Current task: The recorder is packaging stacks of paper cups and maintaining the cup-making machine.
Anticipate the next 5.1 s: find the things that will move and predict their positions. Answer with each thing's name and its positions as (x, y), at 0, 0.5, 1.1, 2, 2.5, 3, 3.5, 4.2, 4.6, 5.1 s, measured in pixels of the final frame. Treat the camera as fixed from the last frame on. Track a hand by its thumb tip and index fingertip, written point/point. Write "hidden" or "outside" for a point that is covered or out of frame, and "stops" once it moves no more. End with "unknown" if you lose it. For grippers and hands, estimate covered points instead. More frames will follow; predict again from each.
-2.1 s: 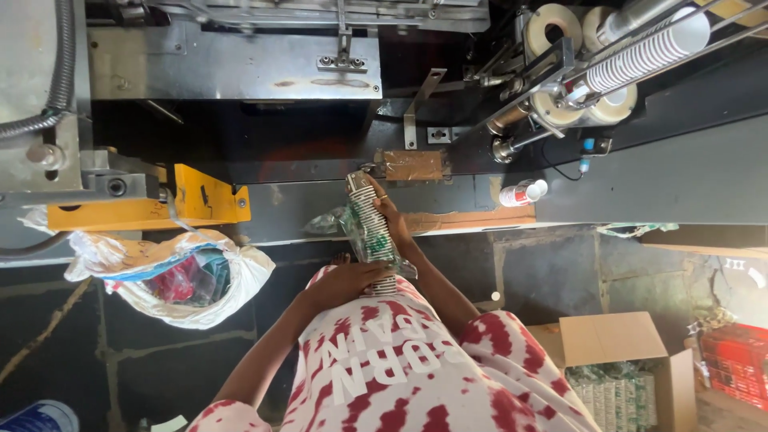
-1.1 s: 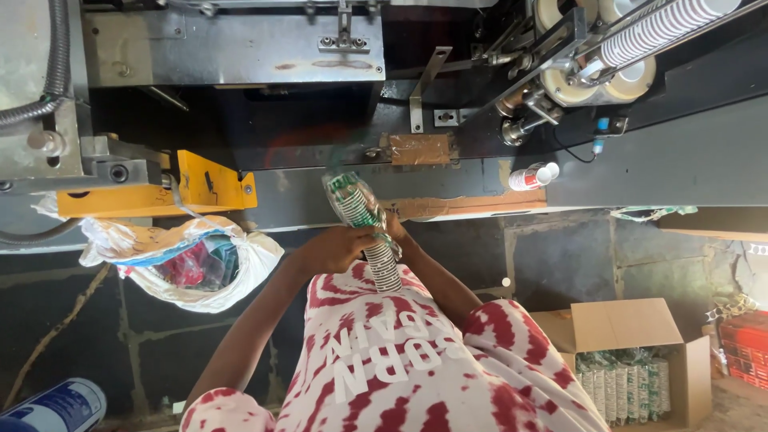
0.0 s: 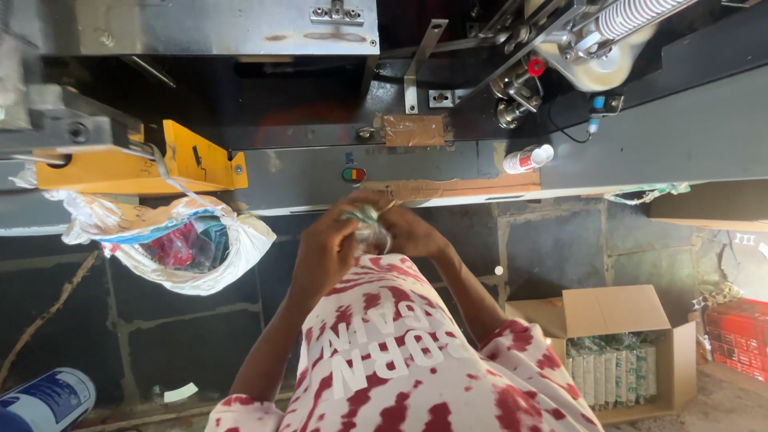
stack of brown printed paper cups: (370, 230) hidden hidden (411, 241) (377, 234) (408, 221) (394, 192) (387, 218) (383, 235) (507, 261)
clear plastic sleeve with green print: (367, 224) (390, 221) (372, 203) (407, 237) (375, 230) (405, 221) (390, 194) (364, 218) (381, 230) (493, 241)
left hand: (355, 234)/(366, 218) (391, 239)/(385, 223) (369, 213)/(367, 204) (365, 220)/(373, 204) (359, 210)/(360, 196) (358, 214)/(361, 208) (363, 222)/(361, 215) (359, 219)/(362, 220) (378, 214)/(380, 197) (432, 253)/(428, 256)
right hand: (363, 247)/(361, 229) (415, 193)/(410, 202) (391, 195)/(392, 187) (389, 203)/(383, 200) (370, 204)/(371, 198) (362, 224)/(372, 215) (370, 220)/(375, 218) (371, 221)/(376, 215) (391, 228)/(390, 230) (479, 224)/(484, 246)

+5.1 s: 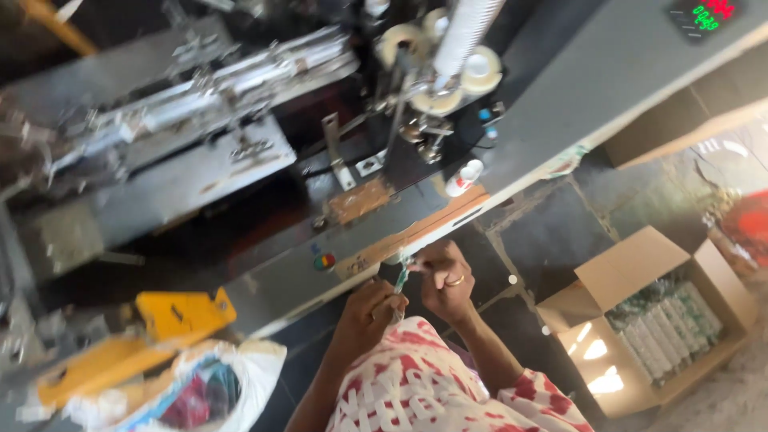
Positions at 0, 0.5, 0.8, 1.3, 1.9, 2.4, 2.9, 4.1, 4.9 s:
stack of brown printed paper cups: (443, 282) (544, 257) (595, 253) (668, 286) (669, 289) hidden hidden hidden hidden
clear plastic sleeve with green print: (402, 276) (549, 252) (595, 256) (663, 285) (668, 287) hidden hidden hidden hidden
single brown and white paper cup: hidden hidden hidden hidden hidden hidden hidden (302, 206) (374, 188)
left hand: (398, 301)/(399, 306) (497, 266)/(500, 262) (543, 302)/(549, 302) (512, 276)/(511, 263) (409, 282)/(397, 268) (328, 298)/(289, 264) (331, 288)/(296, 264) (298, 223)/(291, 208) (375, 211)/(362, 191)
right hand: (425, 259)/(436, 275) (513, 259)/(507, 256) (547, 276)/(527, 274) (611, 288)/(612, 290) (445, 277)/(446, 271) (381, 186)/(380, 184) (340, 121)/(338, 108) (322, 230)/(317, 210) (382, 203)/(394, 205)

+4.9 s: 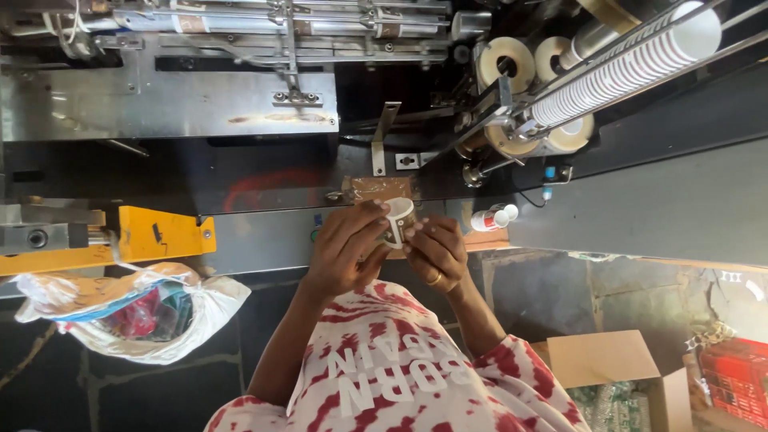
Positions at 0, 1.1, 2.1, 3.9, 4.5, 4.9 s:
single brown and white paper cup: (398, 222) (346, 170) (315, 124) (293, 159) (294, 138) (293, 127)
stack of brown printed paper cups: (622, 74) (622, 74) (622, 74) hidden (340, 216) (340, 211)
left hand: (388, 245)/(384, 222) (340, 186)/(332, 158) (308, 147)/(291, 105) (272, 158)/(303, 137) (281, 144)/(287, 116) (293, 144)/(288, 110)
right hand: (399, 241)/(411, 251) (348, 192)/(363, 151) (330, 140)/(336, 102) unknown

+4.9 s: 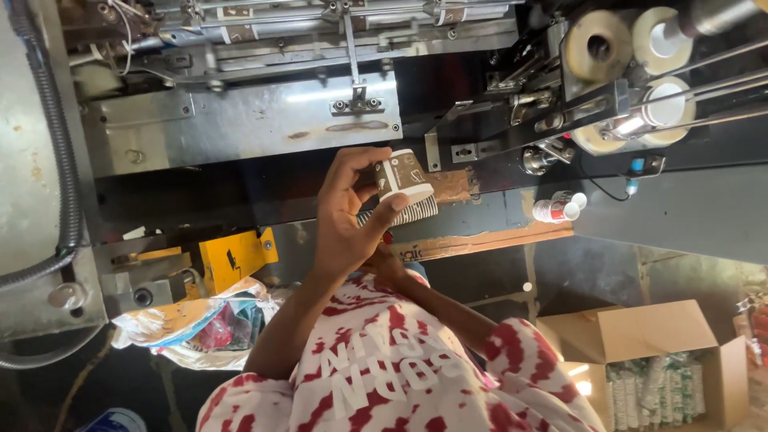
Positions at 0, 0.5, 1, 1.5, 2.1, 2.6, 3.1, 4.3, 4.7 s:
single brown and white paper cup: (402, 178) (435, 176) (390, 160) (394, 167) (412, 175) (412, 176) (418, 178) (412, 183) (427, 191)
stack of brown printed paper cups: (400, 214) (356, 216) stops
left hand: (406, 199)/(392, 157) (442, 190)/(429, 150) (392, 167)/(374, 139) (391, 176)/(380, 145) (412, 198)/(398, 153) (412, 196)/(400, 154) (427, 206)/(409, 163) (397, 180)/(394, 172) (417, 203)/(418, 194)
right hand: (367, 246)/(360, 240) (432, 203)/(433, 203) (464, 198)/(456, 176) (465, 204)/(476, 183) (467, 196)/(481, 194) (499, 194)/(485, 196) (432, 189)/(445, 176) (422, 194)/(418, 196) (440, 188)/(438, 192)

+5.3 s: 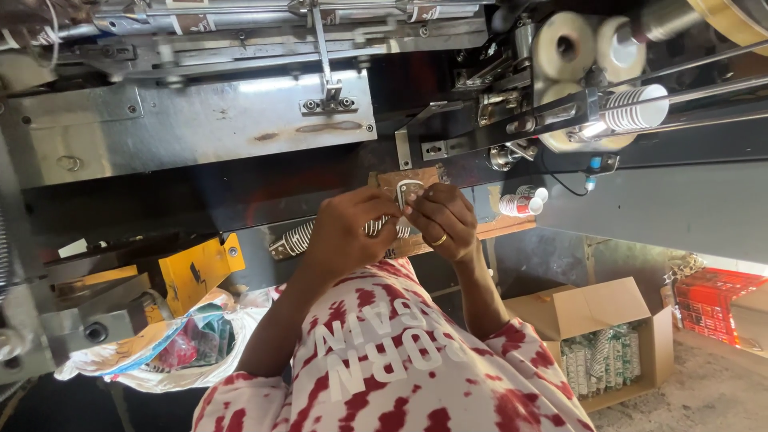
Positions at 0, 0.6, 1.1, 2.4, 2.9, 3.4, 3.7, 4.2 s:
single brown and white paper cup: (409, 198) (406, 205) (410, 215) (399, 181) (402, 185) (402, 184) (398, 188) (383, 201)
left hand: (399, 223)/(403, 211) (400, 233)/(396, 193) (399, 248)/(402, 227) (396, 203)/(395, 191) (388, 203)/(387, 196) (390, 198)/(389, 192) (374, 188)/(369, 187) (353, 176)/(351, 172)
right hand: (403, 208)/(407, 206) (408, 215)/(419, 220) (410, 220)/(417, 205) (407, 206)/(398, 193) (404, 204)/(400, 198) (405, 200)/(405, 196) (413, 200)/(418, 196) (406, 215)/(414, 207)

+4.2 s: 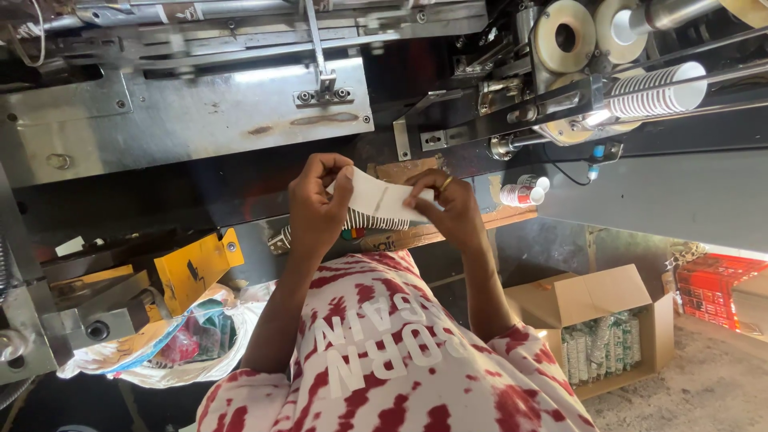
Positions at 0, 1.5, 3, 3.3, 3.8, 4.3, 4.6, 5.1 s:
single brown and white paper cup: (382, 197) (396, 178) (362, 186) (379, 191) (377, 198) (382, 184) stops
left hand: (351, 172)/(349, 167) (380, 183)/(370, 163) (342, 172)/(345, 161) (360, 188)/(370, 169) (358, 202)/(381, 184) (384, 213)/(365, 157) (372, 192)/(378, 179) (375, 189)/(378, 192)
right hand: (405, 210)/(413, 202) (428, 183)/(445, 172) (384, 221)/(380, 217) (396, 189)/(390, 198) (400, 186)/(387, 195) (412, 178)/(400, 173) (400, 180)/(388, 180) (395, 187)/(388, 186)

